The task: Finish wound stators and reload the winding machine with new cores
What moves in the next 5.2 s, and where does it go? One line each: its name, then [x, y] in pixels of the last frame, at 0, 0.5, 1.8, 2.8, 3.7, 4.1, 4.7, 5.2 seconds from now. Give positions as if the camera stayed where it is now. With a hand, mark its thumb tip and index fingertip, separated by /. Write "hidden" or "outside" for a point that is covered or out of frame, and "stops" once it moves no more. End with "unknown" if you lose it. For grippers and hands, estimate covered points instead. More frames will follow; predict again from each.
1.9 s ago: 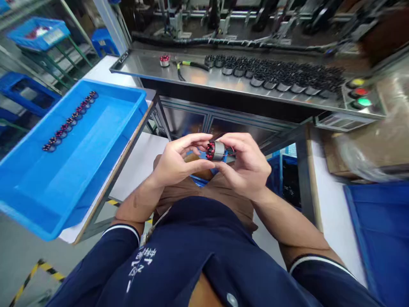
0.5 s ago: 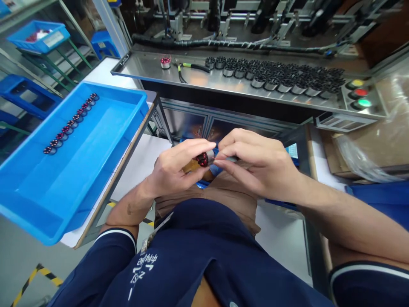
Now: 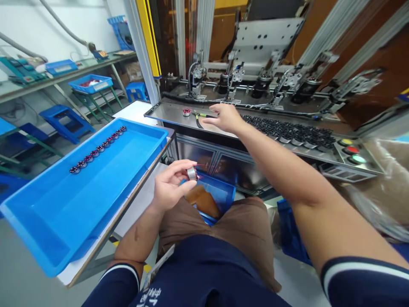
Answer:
wound stator with red coils: [191, 174] [172, 168] [211, 187] [210, 193] stops
green and black wire cutters: [200, 117] hidden [228, 213] [227, 216] [227, 211] [228, 213] [228, 213] [228, 201]
left hand: [195, 184]/[192, 166] [178, 176]/[171, 160] [218, 197]/[214, 176] [212, 196]/[214, 187] [216, 201]/[221, 192] stops

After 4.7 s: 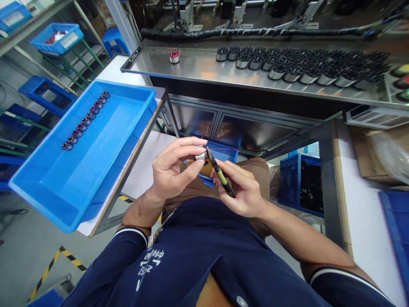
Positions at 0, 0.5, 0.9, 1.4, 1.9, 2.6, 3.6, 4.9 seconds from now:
wound stator with red coils: [201, 156] [199, 154] [200, 155] [198, 154] [197, 155] [197, 153] [155, 138] [54, 156]
green and black wire cutters: [220, 173] [222, 161] [235, 176] [227, 181] [226, 178] [234, 170] [216, 160] [195, 67]
left hand: [203, 162]/[207, 152] [203, 163]/[206, 151] [203, 162]/[204, 146] [196, 161]/[195, 144] [197, 164]/[193, 145] [196, 159]/[196, 143] [150, 146]/[161, 120] [60, 149]/[55, 152]
right hand: [218, 184]/[210, 159] [221, 178]/[215, 151] [233, 193]/[225, 162] [233, 206]/[216, 171] [229, 203]/[212, 172] [228, 188]/[222, 155] [213, 178]/[209, 157] [192, 69]/[200, 62]

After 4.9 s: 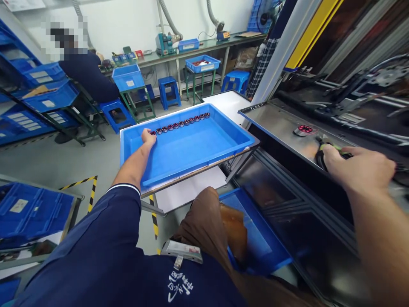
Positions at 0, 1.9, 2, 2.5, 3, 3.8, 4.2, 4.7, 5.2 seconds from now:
green and black wire cutters: [326, 149] [329, 148] [326, 144] [334, 147] stops
wound stator with red coils: [304, 130] [304, 130] [304, 130] [306, 127] [286, 169] outside outside [329, 277] outside
left hand: [156, 128]/[152, 128] [305, 122]/[319, 103] [302, 130]/[314, 102] [310, 134]/[317, 110] [298, 183]/[292, 155] outside outside/[379, 300] outside/[341, 248] outside/[379, 299]
right hand: [323, 150]/[338, 148] [333, 146]/[326, 149] [334, 146]/[326, 151] [350, 144]/[341, 139] [286, 191]/[288, 186] outside outside outside outside

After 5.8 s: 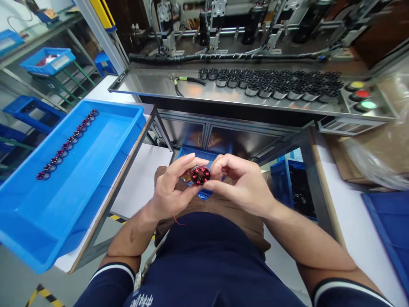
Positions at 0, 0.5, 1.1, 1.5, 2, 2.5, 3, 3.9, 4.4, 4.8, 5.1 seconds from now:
wound stator with red coils: [200, 176] [196, 168] [198, 181] [195, 177] [195, 178] [191, 176] [192, 178] [205, 190] [206, 181] [203, 180] [207, 181]
left hand: [204, 187]/[192, 153] [202, 188]/[201, 156] [209, 189]/[204, 169] [205, 184]/[199, 165] [206, 187]/[201, 166] [202, 184]/[196, 163] [200, 185]/[201, 165] [216, 203]/[217, 182] [216, 196]/[215, 172] [217, 192]/[209, 164] [221, 195]/[204, 160]
right hand: [203, 183]/[216, 179] [213, 171]/[220, 182] [209, 176]/[212, 183] [210, 168]/[211, 174] [209, 164]/[210, 168] [205, 174]/[205, 178] [210, 181]/[206, 177] [213, 211]/[201, 191] [215, 191]/[214, 192] [218, 184]/[215, 188] [220, 177]/[218, 185]

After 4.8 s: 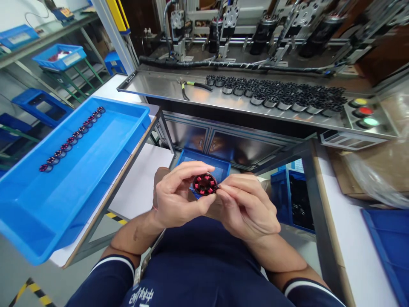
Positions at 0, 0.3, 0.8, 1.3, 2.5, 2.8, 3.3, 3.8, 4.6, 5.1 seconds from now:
wound stator with red coils: [204, 184] [208, 185] [213, 178] [208, 183] [212, 186] [211, 187] [214, 192] [216, 191] [214, 183] [204, 187]
left hand: [218, 196]/[212, 169] [222, 200]/[207, 164] [201, 184]/[215, 172] [199, 193]/[191, 173] [214, 199]/[210, 173] [211, 199]/[211, 176] [210, 187]/[217, 184] [216, 190]/[215, 180] [209, 170]/[225, 186] [199, 160]/[219, 201]
right hand: [219, 189]/[216, 192] [221, 182]/[219, 190] [225, 178]/[224, 186] [220, 179]/[220, 189] [218, 176]/[218, 188] [219, 174]/[217, 188] [223, 189]/[222, 193] [220, 197]/[220, 186] [221, 175]/[217, 183] [217, 174]/[216, 185]

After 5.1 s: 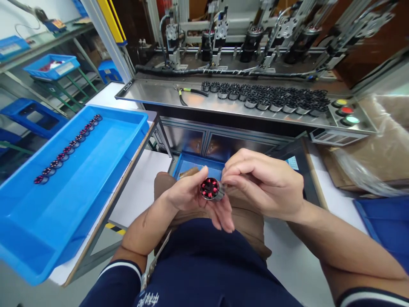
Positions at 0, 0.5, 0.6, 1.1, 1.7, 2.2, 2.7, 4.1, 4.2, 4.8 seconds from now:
wound stator with red coils: [211, 188] [215, 183] [212, 184] [215, 174] [209, 166] [223, 172] [216, 173] [208, 183] [205, 182] [157, 164]
left hand: [205, 162]/[225, 201] [198, 173]/[212, 167] [201, 159]/[224, 191] [222, 190]/[210, 166] [212, 181]/[200, 166] [219, 188]/[207, 148] [221, 188]/[218, 161] [210, 190]/[219, 174] [210, 189]/[218, 173] [164, 169]/[156, 153]
right hand: [224, 174]/[223, 185] [225, 171]/[227, 182] [228, 174]/[227, 186] [231, 160]/[232, 177] [217, 174]/[216, 189] [216, 180]/[218, 165] [222, 185]/[226, 177] [216, 193]/[222, 177] [212, 192]/[215, 184] [173, 101]/[181, 87]

